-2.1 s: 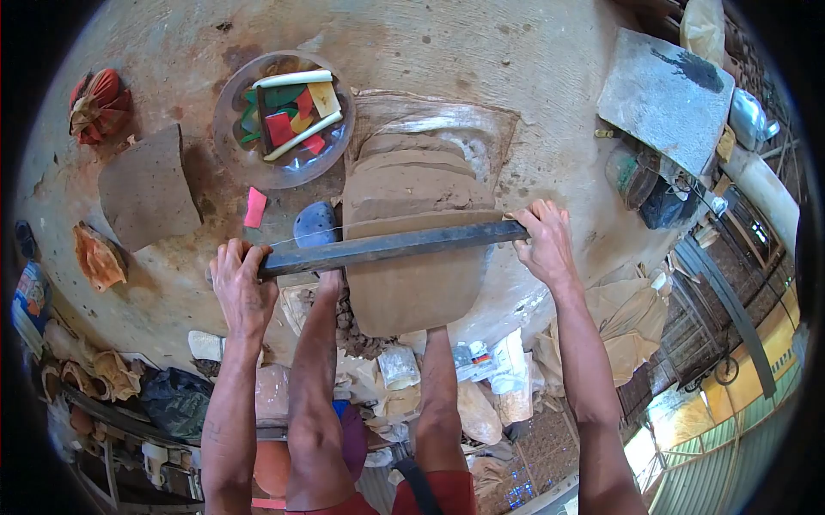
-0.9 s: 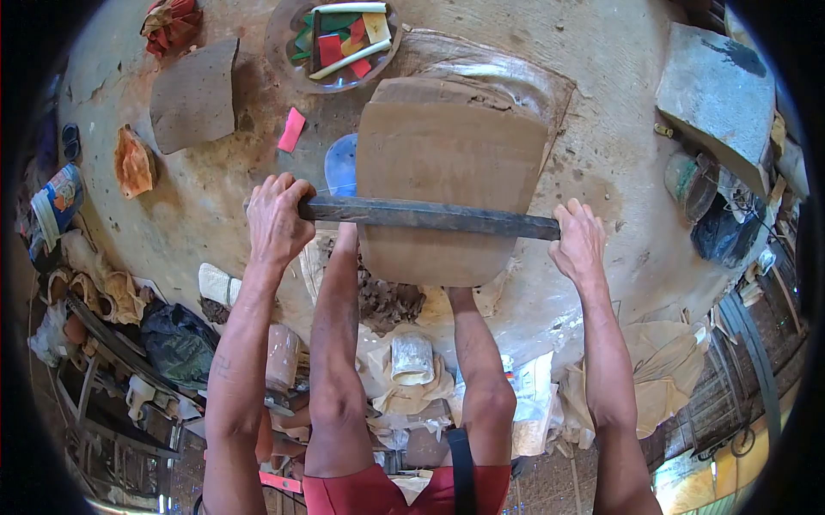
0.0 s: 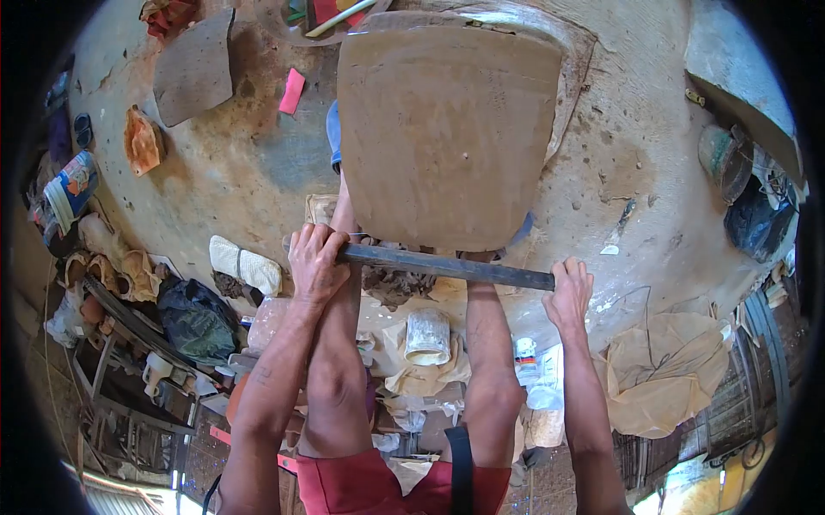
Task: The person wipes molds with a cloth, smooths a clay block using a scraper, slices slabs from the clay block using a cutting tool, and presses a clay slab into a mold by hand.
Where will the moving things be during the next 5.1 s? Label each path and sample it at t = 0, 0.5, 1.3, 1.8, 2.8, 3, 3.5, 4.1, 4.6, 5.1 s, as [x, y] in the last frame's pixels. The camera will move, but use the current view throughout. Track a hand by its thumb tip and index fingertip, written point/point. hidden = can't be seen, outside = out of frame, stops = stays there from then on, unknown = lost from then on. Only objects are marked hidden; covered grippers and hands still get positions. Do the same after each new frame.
dark metal bow wire cutter: [446, 267] [460, 292] [630, 153] [630, 153] [630, 153] [630, 153] [630, 153] hidden hidden hidden
rectangular clay slab: [447, 139] [447, 139] [447, 139] [442, 139] [163, 141] hidden [58, 365] [76, 231] [118, 154] [136, 146]
left hand: [337, 258]/[345, 239] [380, 286]/[394, 262] [381, 231]/[389, 226] [394, 249]/[377, 250] [346, 343]/[435, 254] [218, 482]/[231, 501] [63, 423]/[54, 397] [91, 238]/[98, 229] [116, 161]/[124, 152] [120, 160]/[124, 153]
right hand: [552, 293]/[555, 277] [550, 353]/[560, 346] [550, 196]/[531, 197] [483, 246]/[510, 244] [499, 332]/[562, 327] outside [133, 299]/[131, 258] [100, 216]/[104, 203] [131, 147]/[138, 138] [144, 136]/[150, 126]

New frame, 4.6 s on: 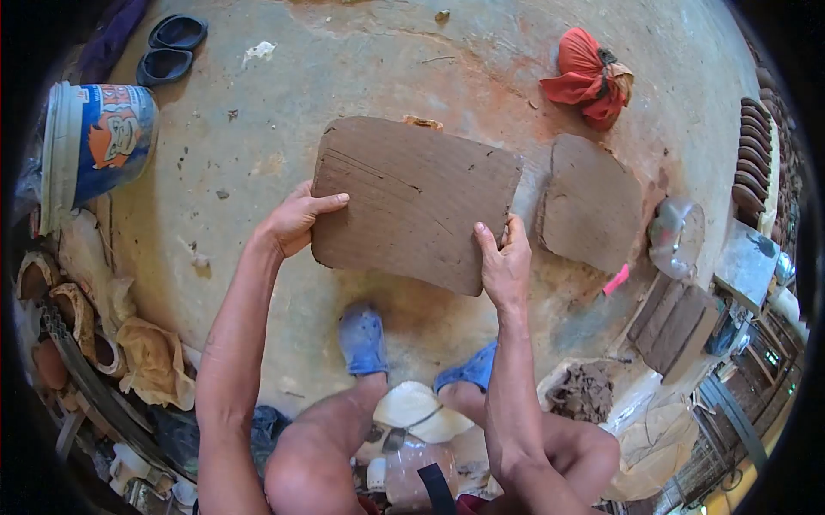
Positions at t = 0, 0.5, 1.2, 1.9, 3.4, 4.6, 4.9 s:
rectangular clay slab: [415, 203] [414, 197] [415, 206] [431, 237] [429, 216] [448, 270] [452, 277]
left hand: [348, 197]/[347, 186] [333, 196]/[315, 179] [349, 247]/[341, 229] [272, 256]/[264, 223] [358, 248]/[327, 223] [383, 295]/[382, 288] [385, 280]/[379, 249]
right hand: [481, 227]/[490, 220] [481, 217]/[497, 210] [485, 228]/[502, 214] [502, 248]/[513, 238] [486, 272]/[506, 254] [499, 310]/[508, 292] [522, 286]/[525, 268]

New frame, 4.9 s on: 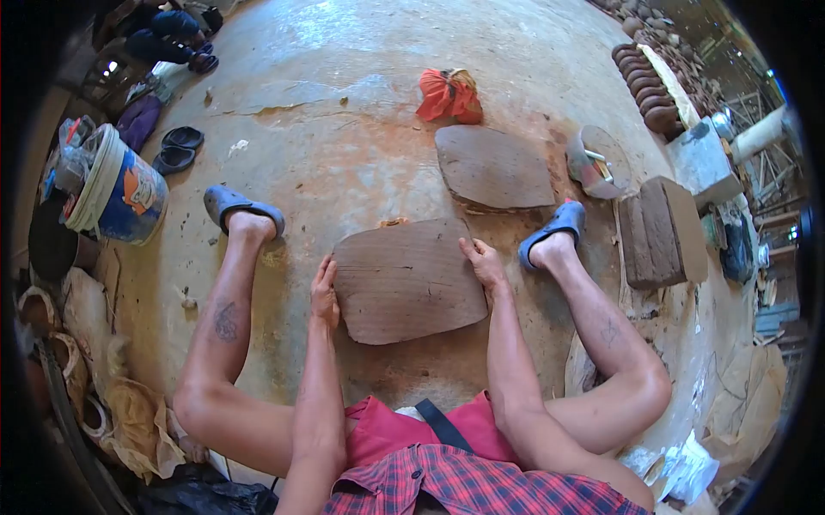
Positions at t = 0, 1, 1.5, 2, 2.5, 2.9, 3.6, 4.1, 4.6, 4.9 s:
left hand: [334, 263]/[330, 253] [351, 271]/[334, 250] [361, 284]/[343, 263] [357, 285]/[331, 258] [367, 284]/[338, 251] [362, 287]/[337, 255] [356, 293]/[334, 261] [325, 280]/[325, 265] [331, 274]/[348, 259] [337, 277]/[359, 262]
right hand: [460, 241]/[467, 242] [453, 233]/[460, 213] [458, 265]/[477, 235] [455, 248]/[478, 220] [380, 259]/[385, 214] [378, 261]/[382, 214] [370, 286]/[365, 263] [364, 286]/[358, 268] [404, 290]/[421, 265] [439, 284]/[462, 261]

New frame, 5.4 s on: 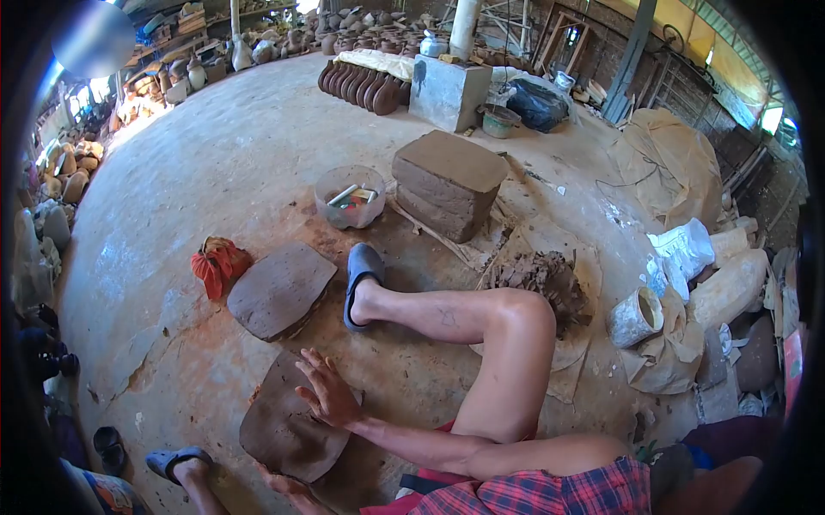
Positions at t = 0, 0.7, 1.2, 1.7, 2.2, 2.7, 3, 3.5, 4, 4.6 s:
rectangular clay slab: [294, 418] [288, 418] [273, 434] [293, 428] [275, 435] [276, 429] [275, 425] [279, 426] [281, 423] [287, 417]
left hand: [259, 465]/[257, 446] [258, 468]/[263, 451] [259, 471]/[266, 453] [259, 472]/[264, 453] [261, 472]/[266, 455] [250, 466]/[251, 451] [251, 447]/[242, 439] [249, 449]/[241, 440] [228, 475]/[231, 447] [235, 474]/[237, 451]
right hand: [299, 388]/[300, 360] [251, 436]/[234, 405] [220, 400]/[213, 370] unknown

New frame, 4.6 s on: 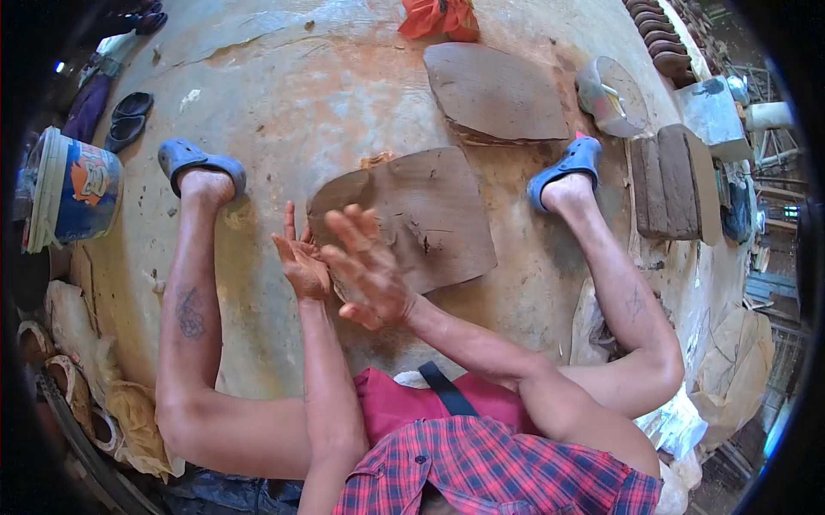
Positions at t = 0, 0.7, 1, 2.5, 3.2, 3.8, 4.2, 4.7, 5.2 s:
rectangular clay slab: [410, 227] [405, 227] [404, 228] [397, 225] [400, 232] [397, 234] [384, 241] [382, 233] [388, 228]
left hand: [268, 237]/[291, 205] [286, 250]/[314, 222] [284, 249]/[310, 222] [293, 231]/[317, 212] [302, 250]/[330, 229] [306, 246]/[330, 229] [304, 252]/[329, 234] [306, 251]/[327, 234] [317, 249]/[329, 234]
right hand: [337, 298]/[324, 238] [405, 246]/[443, 189] [419, 237]/[450, 172] [401, 166]/[388, 185] [431, 207]/[435, 179] [409, 212]/[413, 194] [358, 207]/[358, 151] [361, 134]/[365, 83] [353, 112]/[347, 99]

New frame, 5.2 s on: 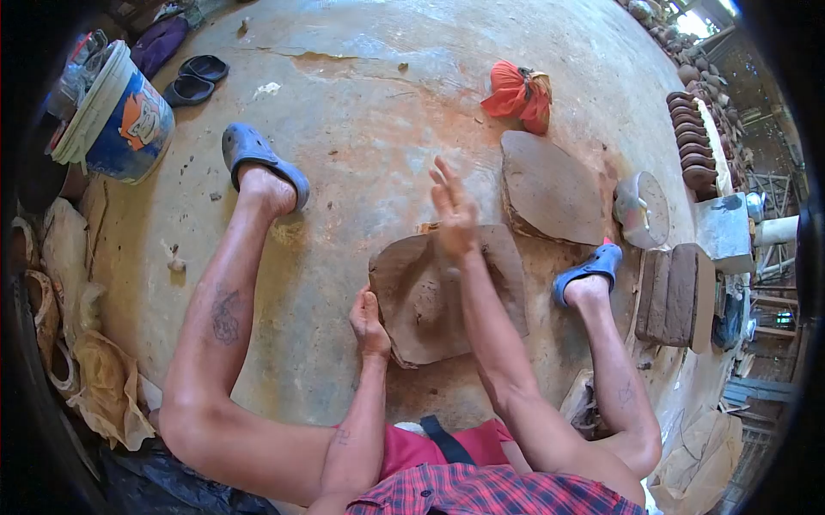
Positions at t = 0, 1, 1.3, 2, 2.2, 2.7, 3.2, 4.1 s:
rectangular clay slab: [441, 294] [457, 328] [461, 334] [467, 328] [469, 327] [466, 329] [464, 336] [468, 336]
orange-stained plaster mold: hidden hidden hidden hidden hidden [403, 279] [393, 300] [495, 263]
left hand: [366, 292]/[376, 280] [417, 310]/[394, 288] [418, 329]/[394, 308] [436, 297]/[412, 284] [435, 291]/[406, 284] [420, 304]/[400, 295] [412, 317]/[390, 308] [412, 337]/[387, 307]
right hand: [445, 181]/[438, 163] [470, 278]/[483, 267] [477, 290]/[484, 275] [457, 287]/[481, 239] [442, 288]/[464, 238] [433, 296]/[457, 227] [421, 306]/[421, 231] [415, 331]/[375, 267]

